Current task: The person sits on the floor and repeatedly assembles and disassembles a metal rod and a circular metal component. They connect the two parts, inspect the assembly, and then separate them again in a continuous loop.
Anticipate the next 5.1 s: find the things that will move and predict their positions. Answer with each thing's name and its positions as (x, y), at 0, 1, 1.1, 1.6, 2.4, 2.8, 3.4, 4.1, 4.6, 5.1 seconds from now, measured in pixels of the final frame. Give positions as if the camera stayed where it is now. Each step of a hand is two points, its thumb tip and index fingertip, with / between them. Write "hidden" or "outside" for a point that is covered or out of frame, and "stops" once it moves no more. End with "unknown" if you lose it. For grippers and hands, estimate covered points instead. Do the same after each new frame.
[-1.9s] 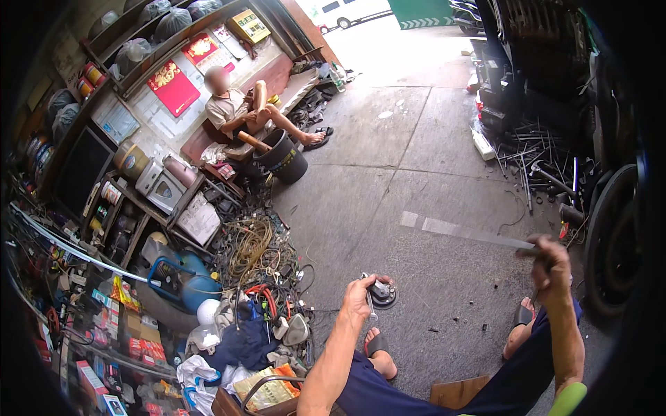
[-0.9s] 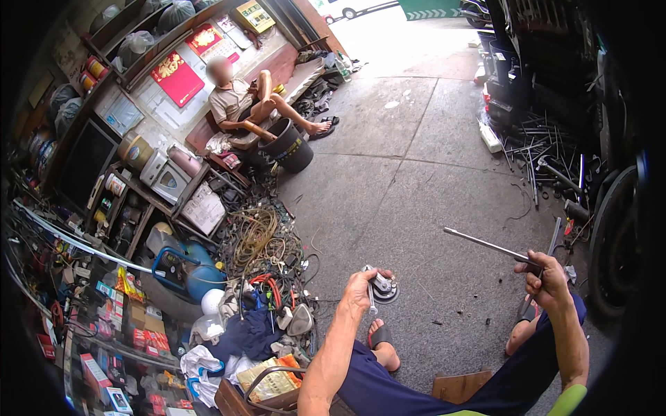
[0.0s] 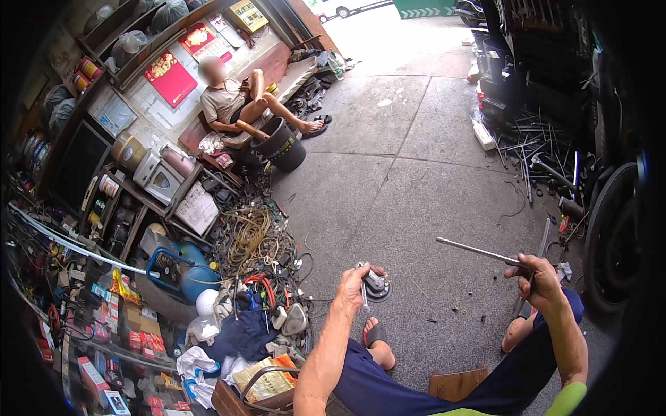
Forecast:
T-handle socket wrench: (487, 254) (482, 263) (482, 263) (521, 180) (502, 227) (478, 240) (445, 276) (442, 276) (436, 284) (438, 289)
round metal component: (377, 285) (377, 287) (377, 287) (376, 287) (379, 285) (377, 277) (367, 256) (367, 255) (359, 255) (362, 260)
left hand: (368, 263)/(376, 268) (374, 267)/(379, 270) (373, 266)/(379, 270) (371, 264)/(378, 270) (376, 262)/(381, 268) (373, 260)/(381, 263) (373, 248)/(373, 248) (372, 249)/(373, 247) (368, 249)/(366, 245) (373, 251)/(369, 249)
right hand: (526, 254)/(516, 262) (519, 263)/(506, 268) (518, 263)/(505, 268) (558, 224)/(541, 220) (533, 245)/(519, 253) (522, 257)/(503, 269) (498, 282)/(481, 298) (499, 282)/(480, 301) (499, 294)/(478, 311) (503, 299)/(483, 316)

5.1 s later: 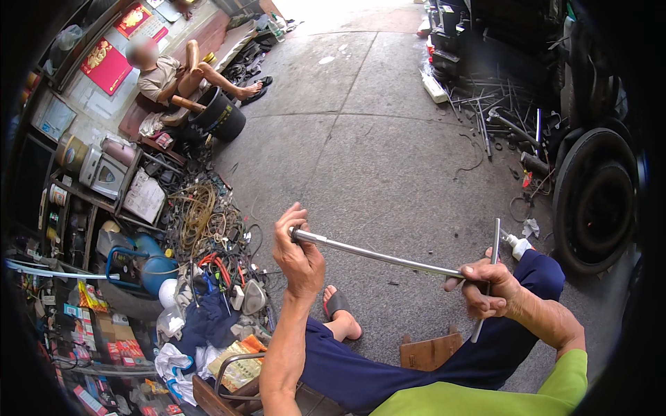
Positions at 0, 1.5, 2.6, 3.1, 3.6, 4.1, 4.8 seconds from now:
T-handle socket wrench: (390, 259) (376, 249) (400, 242) (406, 236) (421, 220) (436, 227) (405, 236)
round metal component: (295, 234) (298, 234) (302, 228) (325, 252) (342, 270) (353, 273) (332, 268)
left hand: (306, 223)/(301, 220) (303, 228)/(303, 231) (306, 224)/(308, 223) (318, 235)/(324, 234) (345, 247)/(347, 245) (356, 250)/(359, 247) (338, 244)/(342, 247)
right hand: (469, 268)/(447, 288) (423, 262)/(433, 269) (465, 199)/(421, 256) (479, 190)/(419, 244) (495, 176)/(479, 176) (554, 174)/(489, 189) (508, 217)/(472, 217)

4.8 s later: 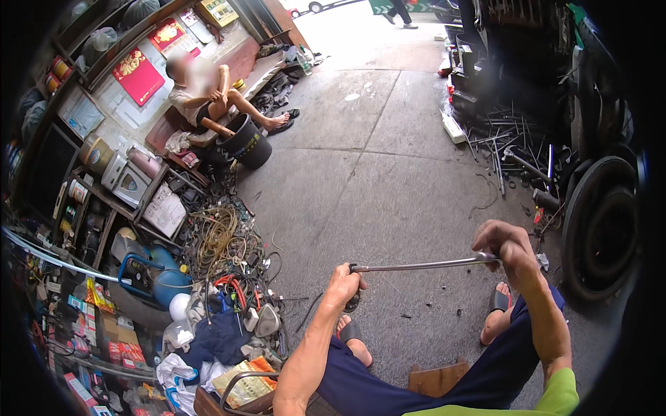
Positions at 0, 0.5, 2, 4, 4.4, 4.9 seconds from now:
T-handle socket wrench: (424, 266) (403, 286) (403, 288) (425, 297) (426, 288) (439, 246)
round metal component: (352, 297) (343, 269) (345, 271) (341, 316) (347, 311) (374, 301)
left hand: (359, 275)/(362, 279) (345, 276)/(343, 275) (344, 276)/(340, 273) (350, 290)/(354, 297) (353, 287)/(358, 296) (375, 278)/(378, 284)
right hand: (510, 249)/(481, 250) (448, 319)/(439, 308) (437, 317)/(432, 291) (466, 304)/(458, 291) (467, 279)/(477, 271) (495, 196)/(494, 202)

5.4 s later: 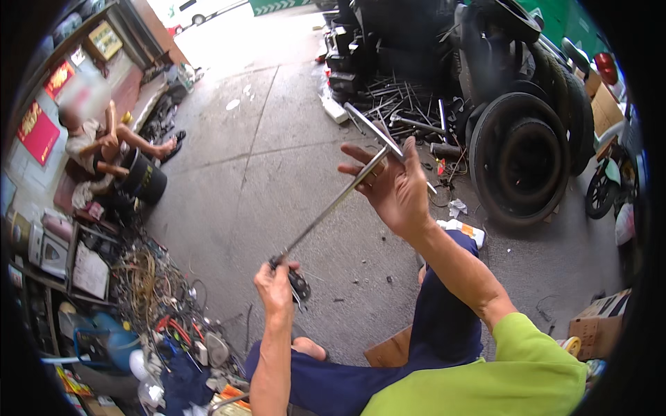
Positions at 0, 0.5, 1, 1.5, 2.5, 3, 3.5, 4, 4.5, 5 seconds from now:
T-handle socket wrench: (336, 202) (316, 222) (325, 221) (344, 215) (351, 213) (356, 207) (340, 225) (329, 234) (325, 241) (336, 251)
round metal component: (298, 285) (236, 269) (275, 290) (321, 301) (338, 305) (332, 304) (309, 297) (265, 286) (257, 289) (269, 286)
small silver spanner: (298, 300) (303, 303) (309, 306) (315, 309) (329, 312) (324, 311) hidden hidden hidden hidden
left hand: (283, 262)/(287, 259) (240, 260)/(228, 250) (262, 269)/(265, 264) (311, 278)/(315, 274) (331, 280)/(335, 279) (326, 275)/(328, 275) (301, 272)/(305, 273) (269, 278)/(273, 279) (261, 286)/(266, 282) (272, 284)/(277, 286)
right hand: (413, 140)/(371, 128) (397, 166)/(369, 172) (401, 148)/(352, 180) (347, 201)/(339, 199) (348, 204)/(345, 202) (420, 159)/(352, 186) (420, 151)/(361, 184) (395, 174)/(369, 193) (406, 168)/(385, 198) (442, 188)/(413, 214)

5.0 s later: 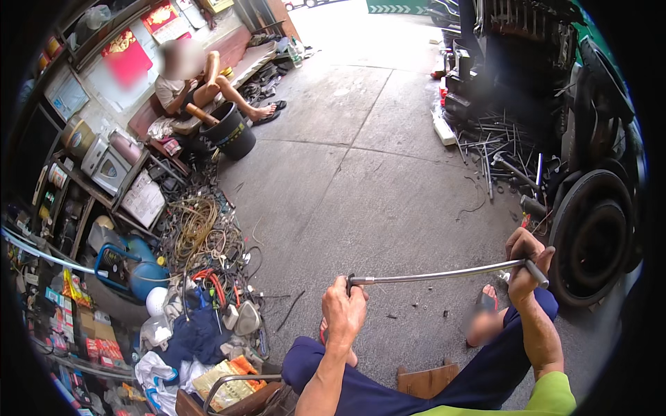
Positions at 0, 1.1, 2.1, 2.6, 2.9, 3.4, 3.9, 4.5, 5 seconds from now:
T-handle socket wrench: (439, 275) (444, 276) (435, 289) (434, 287) (421, 285) (399, 303) (413, 316) (423, 316) (426, 314)
round metal component: (350, 286) (337, 284) (326, 282) (321, 286) (330, 283) (312, 289) (322, 334) (334, 344) (335, 345)
left hand: (355, 285)/(358, 288) (341, 284)/(346, 285) (332, 283)/(334, 284) (326, 288)/(327, 289) (334, 286)/(330, 286) (314, 294)/(311, 288) (328, 319)/(332, 317) (341, 326)/(342, 324) (343, 324)/(344, 325)
right hand: (552, 248)/(515, 262) (518, 295)/(483, 276) (473, 306)/(464, 293) (468, 290)/(463, 286) (476, 283)/(470, 280) (455, 322)/(444, 310) (451, 325)/(444, 318) (462, 319)/(453, 313) (461, 320)/(454, 314)

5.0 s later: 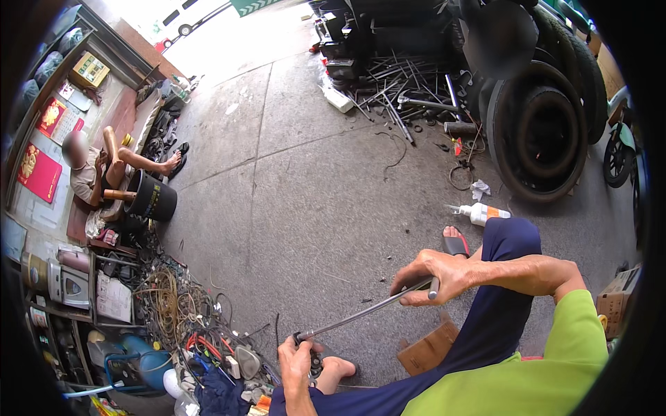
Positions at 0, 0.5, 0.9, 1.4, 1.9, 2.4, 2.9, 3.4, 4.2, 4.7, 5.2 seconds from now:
T-handle socket wrench: (364, 312) (359, 309) (360, 304) (349, 310) (345, 304) (347, 267) (363, 284) (383, 289) (374, 276) (368, 267) (373, 265)
round metal component: (312, 362) (313, 361) (319, 360) (287, 329) (301, 338) (334, 340) (396, 344) (402, 358) (389, 349) stops
small silver spanner: hidden hidden hidden hidden hidden hidden (390, 351) (396, 365) (381, 359) (382, 354) (382, 353)
left hand: (308, 341)/(311, 340) (306, 340)/(310, 341) (313, 336)/(317, 341) (291, 331)/(293, 334) (305, 336)/(311, 342) (321, 325)/(328, 324) (386, 324)/(396, 328) (396, 336)/(404, 342) (381, 329)/(386, 328) stops
right hand: (405, 304)/(398, 298) (390, 294)/(393, 292) (388, 280)/(394, 279) (403, 300)/(388, 293) (384, 257)/(390, 239) (402, 181)/(381, 177) (387, 171)/(345, 212) (373, 179)/(350, 230) (368, 219)/(344, 196) (384, 191)/(351, 195) (379, 193)/(364, 201)

